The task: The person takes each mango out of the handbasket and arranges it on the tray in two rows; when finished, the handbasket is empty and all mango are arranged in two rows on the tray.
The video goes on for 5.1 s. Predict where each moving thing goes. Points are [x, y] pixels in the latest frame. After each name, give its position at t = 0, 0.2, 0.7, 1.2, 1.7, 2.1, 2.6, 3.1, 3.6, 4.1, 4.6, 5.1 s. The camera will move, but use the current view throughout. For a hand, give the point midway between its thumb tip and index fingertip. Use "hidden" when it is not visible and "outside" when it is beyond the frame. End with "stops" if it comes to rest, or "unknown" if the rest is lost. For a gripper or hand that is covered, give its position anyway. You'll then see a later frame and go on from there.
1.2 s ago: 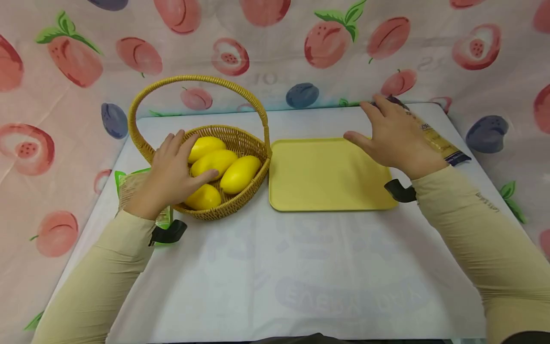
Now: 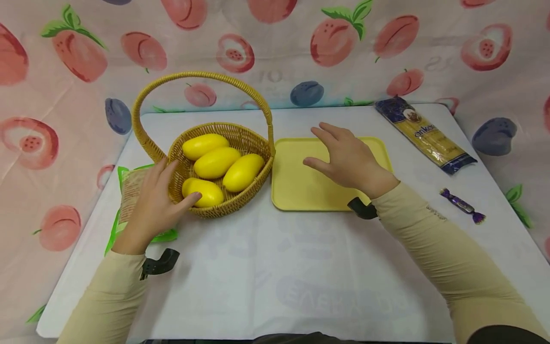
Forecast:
yellow mango: [243, 173] [243, 173] [243, 173] [243, 173] [243, 173] [243, 173] [239, 175] [238, 176] [236, 176] [231, 174] [226, 175] [249, 176]
left hand: [190, 176] [187, 180] [185, 187] stops
right hand: [311, 146] [306, 150] [288, 160] [270, 167] [251, 172] [242, 170] [235, 171] [233, 176] [231, 176] [228, 172] [224, 173] [247, 175]

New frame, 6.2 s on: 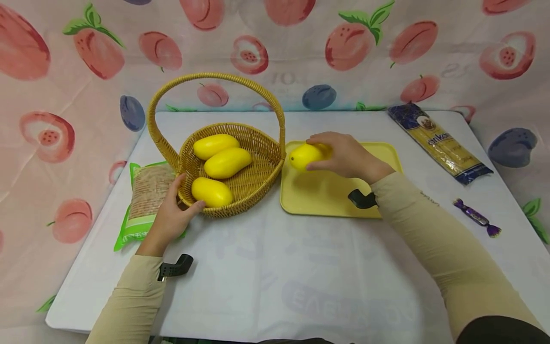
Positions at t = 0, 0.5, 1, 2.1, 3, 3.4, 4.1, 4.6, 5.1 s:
yellow mango: [308, 157] [310, 149] [306, 148] [303, 148] [303, 147] stops
right hand: [308, 155] [309, 146] [303, 144] [305, 145] [304, 143] [307, 141] [294, 152] [257, 171] [231, 181]

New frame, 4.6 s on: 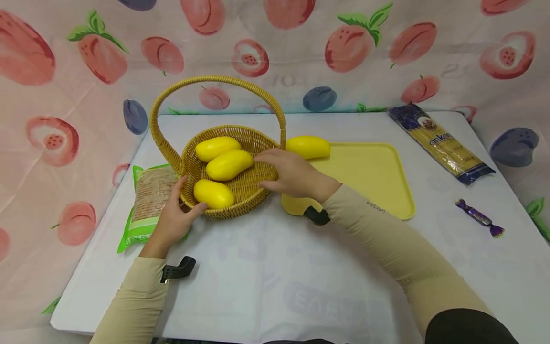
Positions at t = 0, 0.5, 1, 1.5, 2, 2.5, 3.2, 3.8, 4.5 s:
yellow mango: [214, 194] [214, 194] [214, 194] [213, 193] [213, 192] [217, 189] [236, 175] [262, 166] [307, 171]
right hand: [258, 173] [233, 182] [219, 190] [217, 194] [220, 191] [225, 186] [248, 171] [278, 164] [325, 170]

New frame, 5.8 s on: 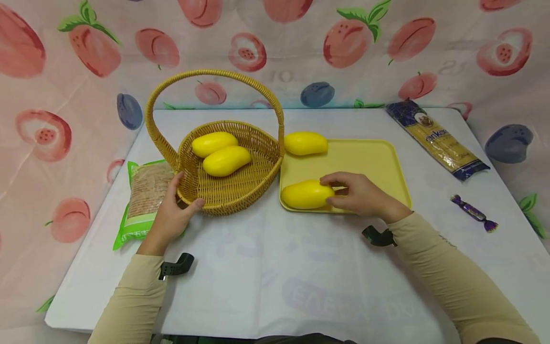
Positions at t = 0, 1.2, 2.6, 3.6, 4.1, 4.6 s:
yellow mango: [227, 161] [227, 161] [227, 161] [225, 163] [222, 168] [222, 176]
right hand: [325, 192] [318, 184] [238, 164] [230, 166] [229, 168] [228, 173]

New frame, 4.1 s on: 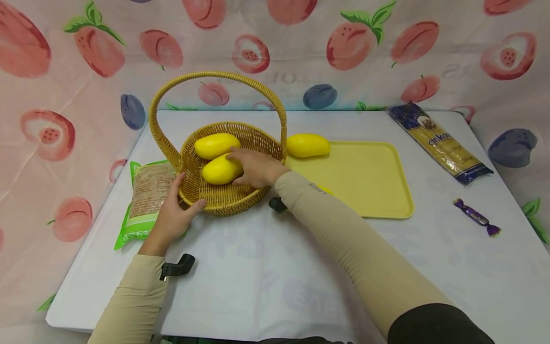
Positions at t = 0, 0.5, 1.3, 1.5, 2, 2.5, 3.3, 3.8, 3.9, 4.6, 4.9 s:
yellow mango: [224, 169] [224, 176] [225, 172] [225, 168] [238, 164] [259, 165] [319, 155] [356, 150] [360, 149] [377, 146] [379, 146]
right hand: [231, 169] [230, 174] [233, 169] [234, 165] [248, 161] [271, 162] [332, 154] [366, 150] [370, 149] [385, 145] [389, 144]

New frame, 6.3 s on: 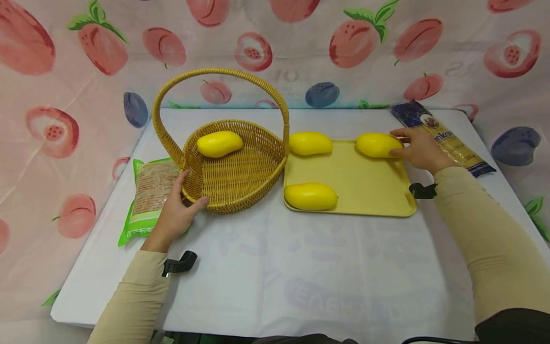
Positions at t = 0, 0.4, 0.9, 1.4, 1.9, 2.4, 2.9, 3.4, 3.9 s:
right hand: [389, 142] [398, 134] [387, 130] [354, 140] [305, 157] [259, 149] [232, 141] [224, 135] [219, 141]

